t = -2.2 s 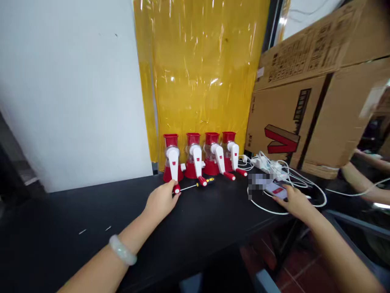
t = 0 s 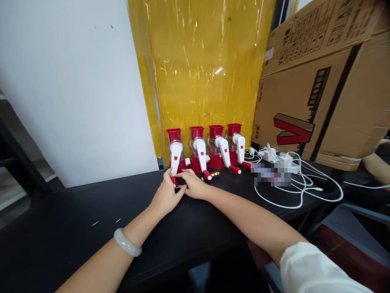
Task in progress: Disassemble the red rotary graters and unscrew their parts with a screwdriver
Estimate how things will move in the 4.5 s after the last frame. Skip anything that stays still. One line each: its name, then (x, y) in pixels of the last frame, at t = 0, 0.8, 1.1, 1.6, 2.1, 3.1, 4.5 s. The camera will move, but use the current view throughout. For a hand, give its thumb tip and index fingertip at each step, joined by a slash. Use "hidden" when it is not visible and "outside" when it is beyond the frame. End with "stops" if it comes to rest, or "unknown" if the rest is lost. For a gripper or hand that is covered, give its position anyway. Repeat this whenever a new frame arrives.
white crank handle with red grip: (175, 159) (177, 159) (177, 159) (177, 160) (177, 160) (176, 161) (173, 168)
left hand: (183, 185)/(172, 168) (182, 186)/(177, 171) (181, 185)/(177, 172) (180, 186)/(178, 172) (178, 189)/(184, 175) (181, 184)/(171, 189) (184, 152)/(170, 138)
right hand: (179, 187)/(174, 178) (184, 187)/(174, 179) (183, 188)/(174, 180) (182, 188)/(175, 179) (182, 185)/(179, 181) (181, 184)/(179, 184) (179, 190)/(175, 184)

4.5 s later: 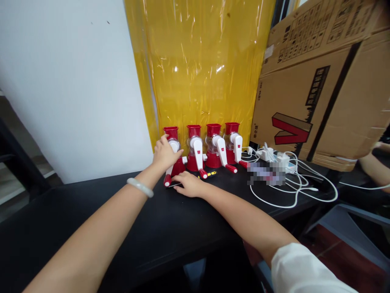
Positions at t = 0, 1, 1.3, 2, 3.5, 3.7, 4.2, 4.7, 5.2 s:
red rotary grater body with clear housing: (174, 159) (173, 158) (167, 162) (171, 176) (177, 173) stops
red food pusher: (171, 133) (169, 134) (162, 135) (172, 144) (178, 146) (178, 145) (178, 145) (178, 141) (177, 135)
white crank handle with red grip: (169, 166) (167, 167) (152, 173) (141, 182) (154, 175) stops
perforated metal grater drum: hidden hidden (169, 148) (172, 160) (177, 160) stops
screwdriver with black and yellow handle: (200, 177) (196, 179) (194, 184) (208, 193) (206, 179) stops
left hand: (181, 151)/(167, 136) (178, 146)/(162, 138) (169, 151)/(155, 140) (167, 163)/(164, 146) (174, 151)/(174, 140) (175, 150)/(175, 135) (177, 145)/(174, 133) (177, 142)/(174, 129) (175, 137)/(170, 122)
right hand: (175, 188)/(171, 182) (187, 185)/(182, 180) (187, 186)/(184, 183) (205, 193)/(203, 193) (169, 132)/(175, 130) (169, 140)/(173, 131) (175, 141)/(177, 131) (175, 136)/(178, 127) (174, 132)/(177, 123)

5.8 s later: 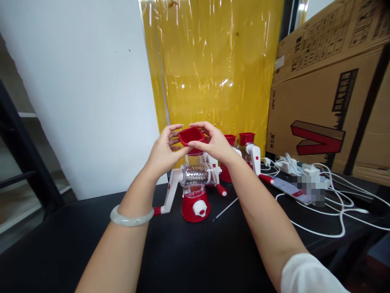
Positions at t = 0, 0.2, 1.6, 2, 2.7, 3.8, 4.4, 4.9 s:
red food pusher: (192, 140) (191, 139) (178, 135) (166, 143) (167, 171) (168, 176) stops
left hand: (193, 147)/(183, 128) (192, 146)/(182, 128) (190, 140)/(175, 127) (172, 144)/(165, 137) (169, 173)/(166, 165) (171, 182)/(167, 179) (169, 179)/(168, 173) (179, 155)/(179, 162)
right hand: (189, 144)/(188, 127) (188, 143)/(187, 125) (177, 149)/(183, 117) (179, 154)/(181, 131) (178, 158)/(180, 147) (185, 157)/(182, 149) stops

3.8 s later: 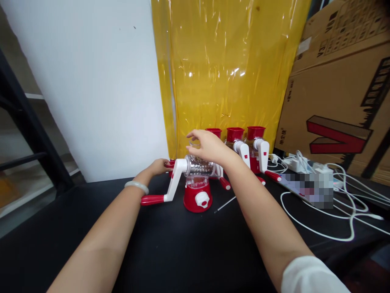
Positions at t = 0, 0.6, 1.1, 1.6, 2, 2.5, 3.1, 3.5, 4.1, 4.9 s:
white crank handle with red grip: (174, 182) (174, 182) (174, 182) (173, 187) (170, 187) (168, 187) (170, 186) (166, 189) (168, 191) (170, 185)
left hand: (173, 172)/(170, 169) (171, 169)/(171, 163) (182, 146)/(182, 152) (185, 157)/(186, 162) (183, 157)/(186, 158) (185, 157)/(187, 158) (184, 159)/(180, 165) (185, 159)/(181, 168) (182, 159)/(178, 170) (182, 184)/(182, 163)
right hand: (189, 148)/(187, 139) (188, 148)/(186, 139) (187, 148)/(187, 139) (186, 147)/(187, 140) (183, 147)/(187, 141) (186, 149)/(191, 135) (205, 180)/(204, 171) unknown

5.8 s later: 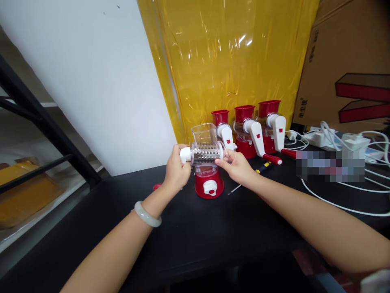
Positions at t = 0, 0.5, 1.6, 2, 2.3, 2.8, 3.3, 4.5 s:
red rotary grater body with clear housing: (207, 169) (207, 169) (207, 169) (207, 169) (207, 169) (207, 169) (207, 169) (202, 176)
white crank handle with red grip: (184, 160) (183, 160) (124, 177) (158, 188) (173, 191) (173, 194) (173, 195) (167, 194)
perforated metal grater drum: (207, 154) (207, 154) (208, 154) (209, 152) (210, 152) (209, 152) (210, 155) (215, 159)
left hand: (186, 163)/(188, 149) (187, 162)/(187, 150) (135, 164)/(117, 149) (172, 178)/(174, 164) (182, 181)/(187, 169) (180, 183)/(182, 174) (181, 184)/(181, 173) (205, 186)/(198, 165)
right hand: (214, 161)/(223, 163) (214, 160)/(223, 164) (217, 155)/(225, 158) (215, 158)/(221, 160) (215, 159)/(217, 158) (221, 154)/(222, 160) (224, 153)/(224, 159) (227, 151)/(225, 156)

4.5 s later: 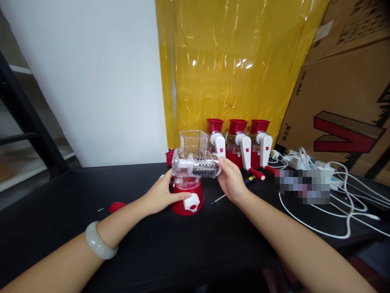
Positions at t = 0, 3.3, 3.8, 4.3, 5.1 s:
red rotary grater body with clear housing: (188, 181) (172, 179) stops

